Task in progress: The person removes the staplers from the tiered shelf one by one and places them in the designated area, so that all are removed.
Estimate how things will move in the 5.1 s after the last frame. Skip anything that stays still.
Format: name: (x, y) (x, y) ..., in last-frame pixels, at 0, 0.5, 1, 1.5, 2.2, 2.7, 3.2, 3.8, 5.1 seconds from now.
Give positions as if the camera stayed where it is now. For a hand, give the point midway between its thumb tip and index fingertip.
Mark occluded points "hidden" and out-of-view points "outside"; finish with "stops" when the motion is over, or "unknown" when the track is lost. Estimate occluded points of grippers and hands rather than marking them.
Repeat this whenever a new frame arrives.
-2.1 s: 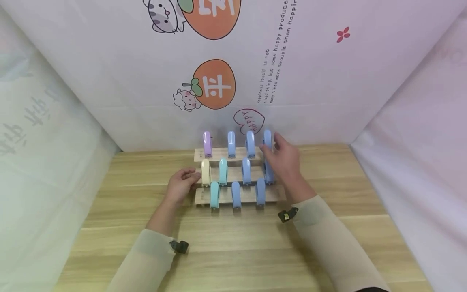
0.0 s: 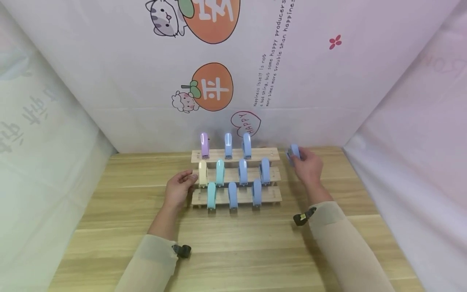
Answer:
blue mini stapler: (294, 152) (295, 160) (293, 162) stops
blue mini stapler: (247, 145) (247, 145) (247, 145) (247, 145) (247, 145) (247, 145) (247, 144) (247, 143) (261, 135)
right hand: (300, 152) (301, 159) (299, 162) (304, 154) (288, 139) (270, 136) (253, 138) (250, 140) (266, 132)

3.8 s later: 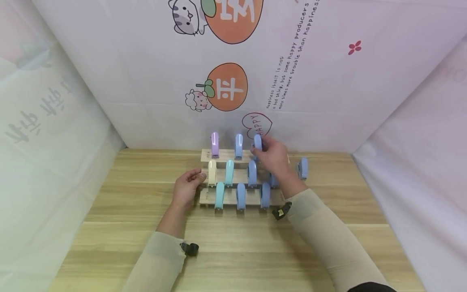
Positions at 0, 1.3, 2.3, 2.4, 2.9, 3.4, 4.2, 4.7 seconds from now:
blue mini stapler: (258, 144) (272, 138) (293, 143) (296, 143) (308, 148) (316, 153) (317, 162) (317, 166)
right hand: (261, 142) (277, 135) (300, 140) (302, 141) (314, 147) (322, 152) (322, 161) (322, 164)

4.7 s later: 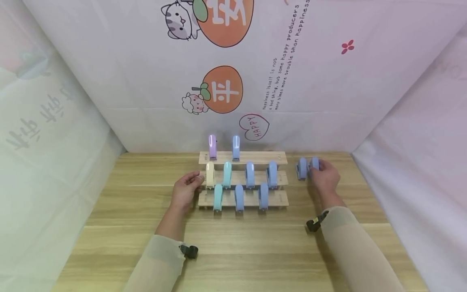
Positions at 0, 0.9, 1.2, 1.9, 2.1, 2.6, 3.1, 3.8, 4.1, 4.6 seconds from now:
right hand: (321, 164) (325, 159) (324, 154) (311, 145) (303, 142) (284, 138) (265, 138) (242, 142) stops

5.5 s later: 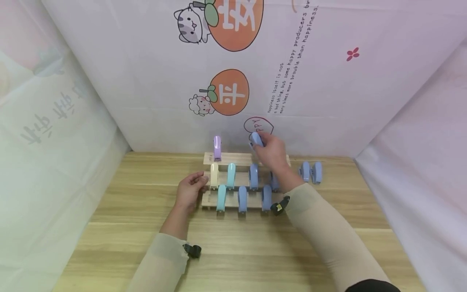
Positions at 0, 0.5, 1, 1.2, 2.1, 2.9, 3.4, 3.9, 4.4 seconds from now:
blue mini stapler: (256, 141) (273, 141) (285, 143) (288, 145) (305, 150) (324, 155) (332, 159) (331, 165) (331, 170)
right hand: (261, 138) (279, 139) (291, 141) (294, 142) (312, 147) (331, 154) (338, 157) (337, 163) (337, 168)

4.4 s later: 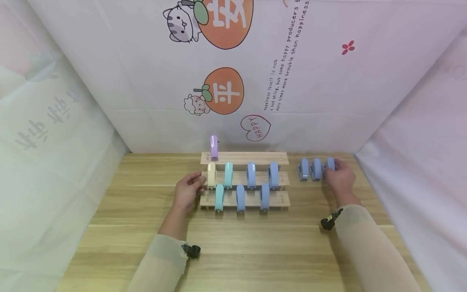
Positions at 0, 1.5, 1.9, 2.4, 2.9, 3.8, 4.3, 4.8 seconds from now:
right hand: (337, 164) (339, 156) (330, 152) (312, 145) (296, 142) (261, 139) (243, 140) (228, 140)

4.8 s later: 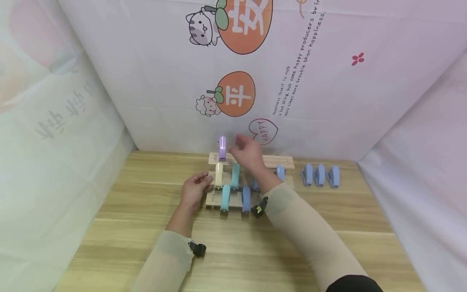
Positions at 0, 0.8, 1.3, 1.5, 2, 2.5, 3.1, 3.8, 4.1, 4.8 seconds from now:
purple mini stapler: (223, 148) (222, 145) (222, 144) (223, 144) (229, 141) (241, 139) (256, 139) (274, 140) (280, 141) (295, 147)
right hand: (237, 141) (223, 146) (225, 144) (227, 143) (234, 141) (245, 138) (261, 137) (280, 139) (287, 140) (302, 146)

